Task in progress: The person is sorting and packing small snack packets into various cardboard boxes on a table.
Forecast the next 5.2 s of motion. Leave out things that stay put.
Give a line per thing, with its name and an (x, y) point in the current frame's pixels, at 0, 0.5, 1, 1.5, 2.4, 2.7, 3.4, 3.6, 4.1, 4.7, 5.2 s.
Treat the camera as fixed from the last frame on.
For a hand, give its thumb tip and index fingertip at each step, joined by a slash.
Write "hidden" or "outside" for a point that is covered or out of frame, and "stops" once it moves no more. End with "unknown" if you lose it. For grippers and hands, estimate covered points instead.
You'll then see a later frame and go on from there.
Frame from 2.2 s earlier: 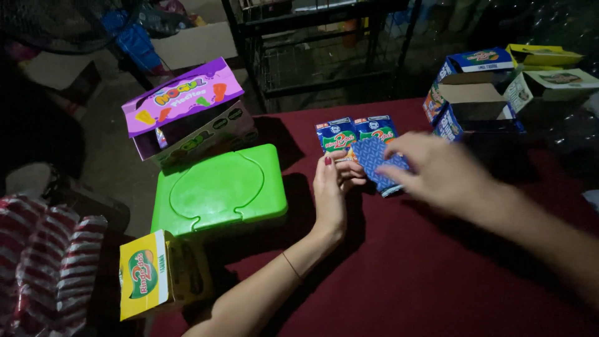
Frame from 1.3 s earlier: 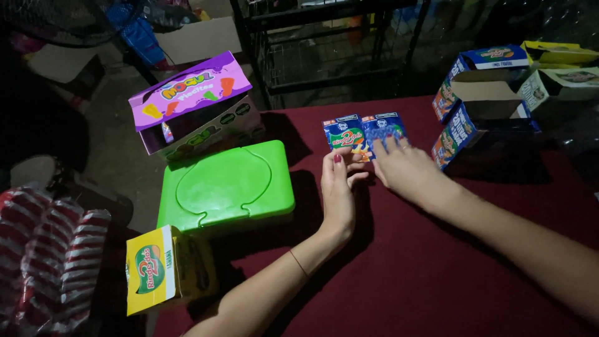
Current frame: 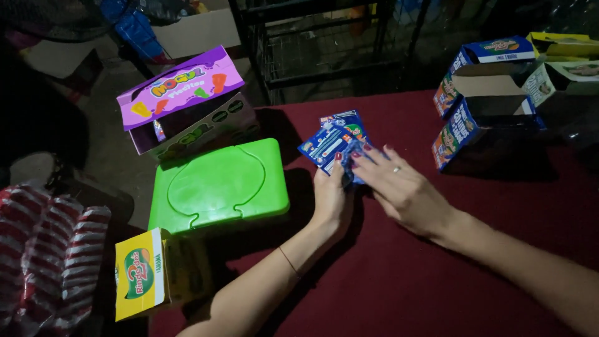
blue patterned cloth: (356, 159) (362, 164) (358, 161) (369, 158) (368, 156) (355, 164) (364, 160) (350, 179) (371, 147) (360, 159) (364, 153)
blue Rinde 2 packet: (331, 150) (338, 151) (336, 152) (334, 153) (338, 152) (340, 151) (352, 160) (368, 158) (357, 164) (381, 160) (382, 160)
left hand: (338, 157)/(349, 148) (328, 150)/(350, 143) (320, 154)/(351, 153) (315, 153)/(341, 143) (319, 153)/(342, 144) (323, 152)/(350, 152) (320, 148)/(359, 140) (315, 151)/(366, 154) (318, 149)/(359, 139) (319, 150)/(374, 151) (324, 151)/(372, 147)
right hand: (376, 190)/(356, 167) (386, 183)/(359, 166) (374, 201)/(344, 189) (392, 178)/(362, 161) (381, 184)/(361, 154) (368, 205)/(345, 177) (378, 190)/(358, 156) (368, 206)/(345, 174) (382, 179)/(365, 148) (378, 191)/(351, 166) (376, 188)/(350, 165)

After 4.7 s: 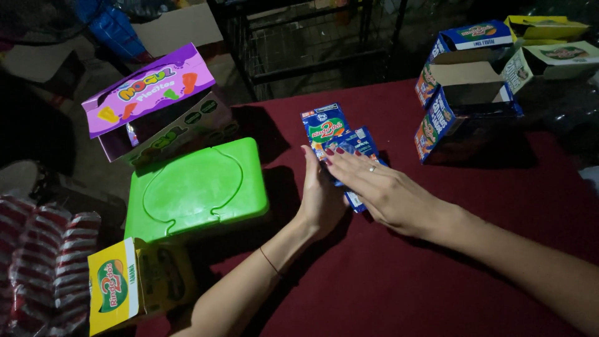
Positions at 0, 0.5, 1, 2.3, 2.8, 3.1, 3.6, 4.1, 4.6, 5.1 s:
blue patterned cloth: (341, 154) (345, 148) (360, 139) (344, 163) (346, 161) (344, 164) (345, 161) (344, 161) (345, 176) (345, 153)
blue Rinde 2 packet: (361, 154) (363, 154) (347, 164) (316, 148) (313, 150) (311, 151) (313, 150) (314, 150) (318, 148) (324, 146)
left hand: (300, 147)/(357, 145) (305, 147)/(354, 140) (307, 149)/(348, 133) (309, 151)/(326, 149) (303, 154)/(319, 147) (301, 153)/(319, 144) (302, 153)/(319, 144) (303, 152)/(321, 145) (302, 150)/(324, 148) (308, 149)/(340, 142)
right hand: (360, 186)/(332, 161) (359, 183)/(332, 161) (371, 170)/(354, 138) (369, 181)/(339, 172) (361, 183)/(338, 174) (363, 188)/(336, 176) (365, 185)/(339, 174) (365, 184)/(338, 173) (360, 199)/(328, 186) (359, 191)/(335, 164)

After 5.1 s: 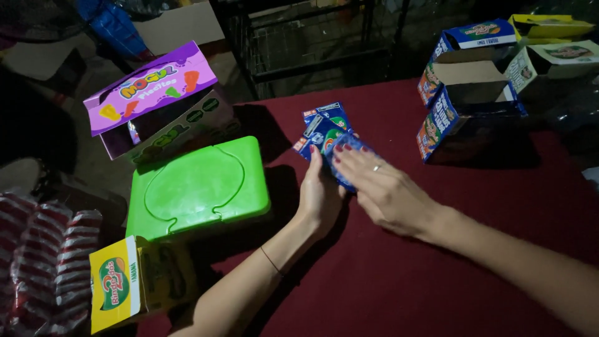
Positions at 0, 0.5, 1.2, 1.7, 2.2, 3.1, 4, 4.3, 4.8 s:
blue patterned cloth: (348, 152) (360, 132) (361, 131) (339, 155) (335, 151) (356, 131) (400, 183) stops
blue Rinde 2 packet: (328, 144) (343, 156) (348, 161) (372, 152) (372, 151) (354, 178) (360, 168) (367, 153) (364, 155)
left hand: (311, 147)/(343, 141) (308, 144)/(350, 132) (314, 149)/(351, 134) (322, 152)/(372, 154) (337, 154)/(360, 152) (334, 150)/(350, 144) (349, 157)/(351, 146) (358, 162)/(349, 142) (359, 162)/(355, 147)
right hand: (362, 190)/(338, 162) (370, 169)/(351, 140) (370, 168)/(352, 136) (355, 193)/(338, 175) (361, 187)/(344, 175) (370, 166)/(353, 133) (363, 162)/(360, 140) (377, 145)/(376, 136) (375, 147)/(373, 135)

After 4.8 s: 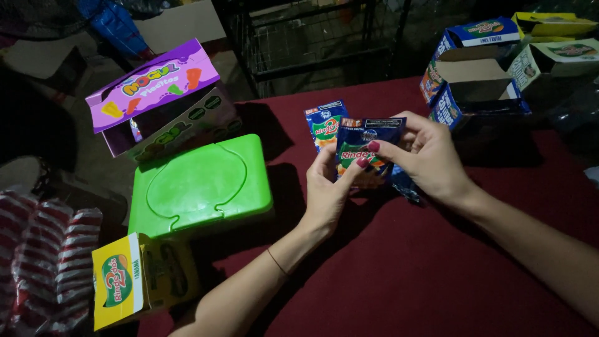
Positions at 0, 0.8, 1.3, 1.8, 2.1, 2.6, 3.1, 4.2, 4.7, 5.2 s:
blue Rinde 2 packet: (366, 154) (365, 155) (365, 155) (365, 155) (365, 155) (365, 155) (365, 155) (370, 150) (366, 141) (368, 150)
left hand: (361, 161)/(356, 146) (362, 161)/(357, 149) (362, 162)/(357, 149) (362, 162)/(357, 149) (362, 162)/(357, 149) (362, 162)/(357, 149) (361, 162)/(357, 149) (364, 163)/(358, 151) (345, 155)/(336, 145) (344, 154)/(335, 143)
right hand: (377, 146)/(375, 134) (375, 147)/(374, 137) (375, 147)/(374, 137) (375, 147)/(374, 137) (375, 147)/(373, 137) (375, 147)/(374, 137) (374, 147)/(373, 137) (379, 142)/(380, 131) (388, 139)/(385, 114) (380, 155)/(374, 146)

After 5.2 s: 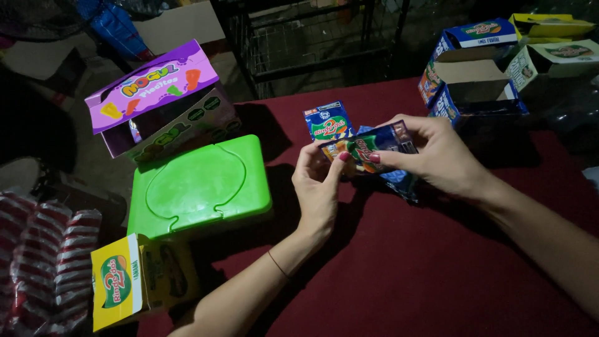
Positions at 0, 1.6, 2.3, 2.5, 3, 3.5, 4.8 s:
blue patterned cloth: (397, 177) (397, 177) (397, 177) (397, 177) (397, 177) (397, 177) (367, 135)
blue Rinde 2 packet: (367, 151) (523, 15) (510, 73) (495, 81) hidden hidden hidden
left hand: (343, 154)/(334, 143) (318, 146)/(339, 142) stops
right hand: (379, 156)/(373, 146) (553, 29)/(545, 5) (529, 73)/(504, 52) (508, 91)/(489, 65) (449, 113)/(470, 122) (392, 165)/(392, 140) (338, 172)/(333, 152)

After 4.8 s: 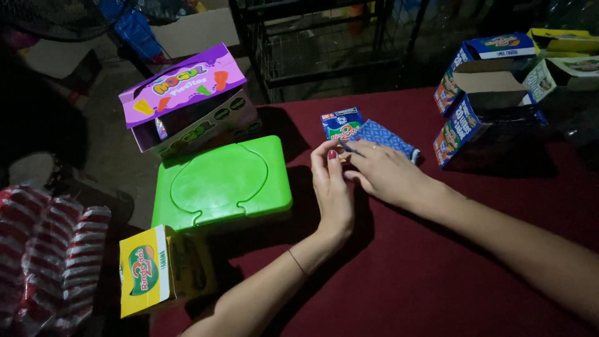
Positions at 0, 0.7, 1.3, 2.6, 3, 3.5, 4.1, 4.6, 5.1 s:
blue patterned cloth: (384, 139) (384, 140) (383, 139) (382, 139) (387, 137) (390, 135) (386, 136) (380, 168) (392, 133)
blue Rinde 2 packet: (343, 130) (343, 130) (343, 130) (343, 130) (345, 130) (347, 132) (344, 133) (340, 136) (329, 148)
left hand: (332, 153)/(338, 142) (333, 154)/(341, 144) (340, 152)/(331, 137) (354, 157)/(332, 138) (349, 152)/(333, 139) (340, 145)/(331, 136) (328, 143)/(324, 135) (344, 141)/(348, 145) (317, 141)/(339, 133)
right hand: (350, 176)/(345, 157) (358, 170)/(358, 161) (359, 169)/(350, 156) (367, 173)/(361, 169) (355, 172)/(351, 143) (349, 172)/(360, 130) (362, 161)/(351, 137) (366, 131)/(356, 121) (398, 130)/(409, 92)

